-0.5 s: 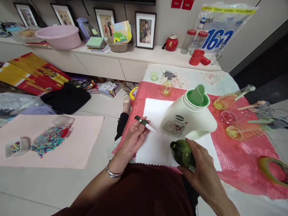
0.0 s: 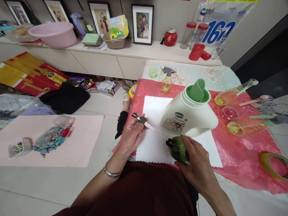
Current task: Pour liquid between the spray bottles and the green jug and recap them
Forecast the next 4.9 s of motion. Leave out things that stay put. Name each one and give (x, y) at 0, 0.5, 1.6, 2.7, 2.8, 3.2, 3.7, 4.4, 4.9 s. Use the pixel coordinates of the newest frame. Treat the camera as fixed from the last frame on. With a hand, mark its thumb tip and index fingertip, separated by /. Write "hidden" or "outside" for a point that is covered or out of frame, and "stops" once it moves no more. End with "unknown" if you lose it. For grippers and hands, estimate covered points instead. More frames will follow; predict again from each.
dark green pump bottle: (180, 151) (174, 150) (173, 151) (171, 150) stops
black pump head with tube: (141, 119) (154, 129) (161, 133) (160, 132) stops
left hand: (145, 124)/(144, 115) (158, 136)/(157, 124) (163, 140)/(164, 131) (161, 137)/(162, 130) stops
right hand: (183, 158)/(181, 136) (174, 157)/(175, 135) (170, 158)/(177, 138) (168, 157)/(176, 137) (168, 157)/(175, 137) (168, 156)/(175, 137) (167, 157)/(175, 137) stops

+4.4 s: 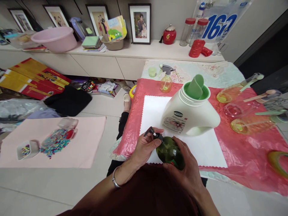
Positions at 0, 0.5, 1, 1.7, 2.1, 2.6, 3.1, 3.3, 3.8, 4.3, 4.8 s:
dark green pump bottle: (170, 152) (170, 151) (168, 152) (201, 166) (246, 107) (185, 85) (181, 82) stops
black pump head with tube: (155, 134) (157, 133) (156, 133) (215, 143) outside (192, 73) (187, 71) stops
ribbed clear yellow spray bottle: (246, 125) (246, 125) (246, 125) (246, 125) (246, 125) (246, 125) (246, 125) (246, 125) (230, 137) (209, 152) (183, 171)
grey and pale green trigger spray head: (279, 116) (279, 116) (279, 116) (279, 116) (279, 116) (279, 116) (279, 116) (279, 116) (260, 127) (236, 140) (204, 157)
left hand: (161, 141)/(161, 131) (160, 139)/(161, 131) (162, 143)/(160, 132) (160, 141)/(163, 127) (151, 124)/(154, 119) (151, 125)/(156, 120) (151, 125)/(155, 119) (151, 124)/(155, 119) (151, 125)/(155, 120) (151, 125)/(155, 120) (178, 158)/(185, 147)
right hand: (166, 160)/(174, 138) (166, 159)/(175, 138) (165, 161)/(174, 138) (198, 160)/(192, 143) (232, 108)/(252, 89) (183, 84)/(189, 77) (187, 89)/(190, 86) (203, 105)/(205, 102) unknown

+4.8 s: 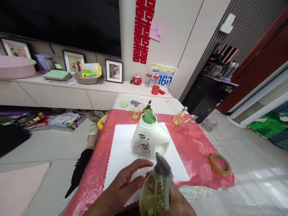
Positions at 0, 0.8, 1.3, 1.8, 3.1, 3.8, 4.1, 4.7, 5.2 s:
ribbed clear yellow spray bottle: (153, 195) (143, 200) (137, 189) (141, 190) (186, 129) (170, 114) (169, 113) (168, 112) (168, 111)
grey and pale green trigger spray head: (163, 168) (140, 169) (133, 171) (136, 165) (117, 150) stops
left hand: (144, 177)/(150, 166) (142, 199)/(142, 176) (136, 202)/(140, 173) (138, 183)/(141, 164) (121, 156)/(123, 149) stops
right hand: outside/(152, 177) (142, 215)/(145, 178) (138, 184)/(131, 185) (137, 211)/(139, 166) (178, 131)/(186, 112) (174, 119)/(172, 102) (174, 116)/(170, 101) (176, 116)/(169, 100) (178, 114)/(169, 99)

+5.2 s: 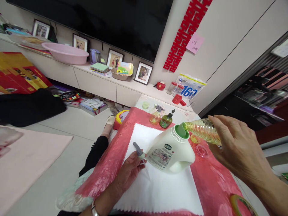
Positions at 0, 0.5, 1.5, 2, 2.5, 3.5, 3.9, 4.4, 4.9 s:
ribbed clear yellow spray bottle: (204, 131) (206, 130) (207, 129) (207, 128) (207, 127) (206, 125) (206, 125) stops
right hand: (218, 138)/(212, 119) (217, 136)/(211, 118) (219, 136)/(213, 118) (220, 135)/(213, 118) (220, 132)/(213, 117) (221, 128)/(214, 115) (219, 127)/(212, 114) (220, 126)/(210, 113) (221, 127)/(208, 114)

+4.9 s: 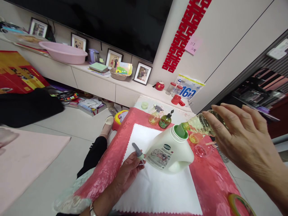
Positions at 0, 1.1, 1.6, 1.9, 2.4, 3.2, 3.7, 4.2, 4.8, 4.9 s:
ribbed clear yellow spray bottle: (204, 123) (167, 192) (161, 190) (159, 191) (158, 192) (156, 193) (154, 192) (155, 193) stops
grey and pale green trigger spray head: (138, 151) (130, 146) (140, 154) (146, 163) (147, 164) (145, 163) (144, 160) (148, 160) (148, 163) (148, 163)
left hand: (140, 158)/(141, 152) (133, 152)/(133, 148) (144, 165)/(144, 154) (149, 173)/(150, 161) (150, 175)/(153, 165) (151, 176)/(149, 164) (150, 176)/(147, 164) (150, 178)/(148, 164) stops
right hand: (220, 127)/(207, 114) (170, 199)/(171, 175) (159, 199)/(166, 173) (156, 200)/(165, 172) (153, 200)/(163, 173) (151, 201)/(161, 175) (149, 201)/(161, 174) (150, 201)/(160, 174) (149, 204)/(160, 175) (149, 206)/(159, 176)

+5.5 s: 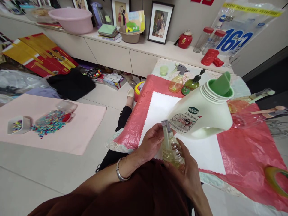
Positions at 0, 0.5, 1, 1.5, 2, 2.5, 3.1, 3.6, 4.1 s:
ribbed clear yellow spray bottle: (173, 153) (171, 154) (170, 153) (169, 153) (170, 153) (172, 153) (171, 154) (172, 160) (275, 149)
grey and pale green trigger spray head: (167, 129) (163, 127) (164, 124) (165, 124) (168, 124) (169, 124) (167, 125) (171, 134) outside
left hand: (168, 133)/(171, 127) (169, 137)/(168, 130) (167, 131)/(170, 130) (166, 134)/(167, 128) (168, 136)/(174, 132) (168, 133)/(168, 129) (171, 139)/(169, 128) (174, 149)/(171, 134) (156, 120)/(158, 115)
right hand: (167, 160)/(177, 139) (166, 162)/(174, 139) (165, 163)/(171, 140) (165, 164)/(171, 140) (166, 163)/(171, 140) (167, 159)/(176, 138) (165, 160)/(175, 139) (168, 172)/(175, 141) (266, 156)/(285, 140)

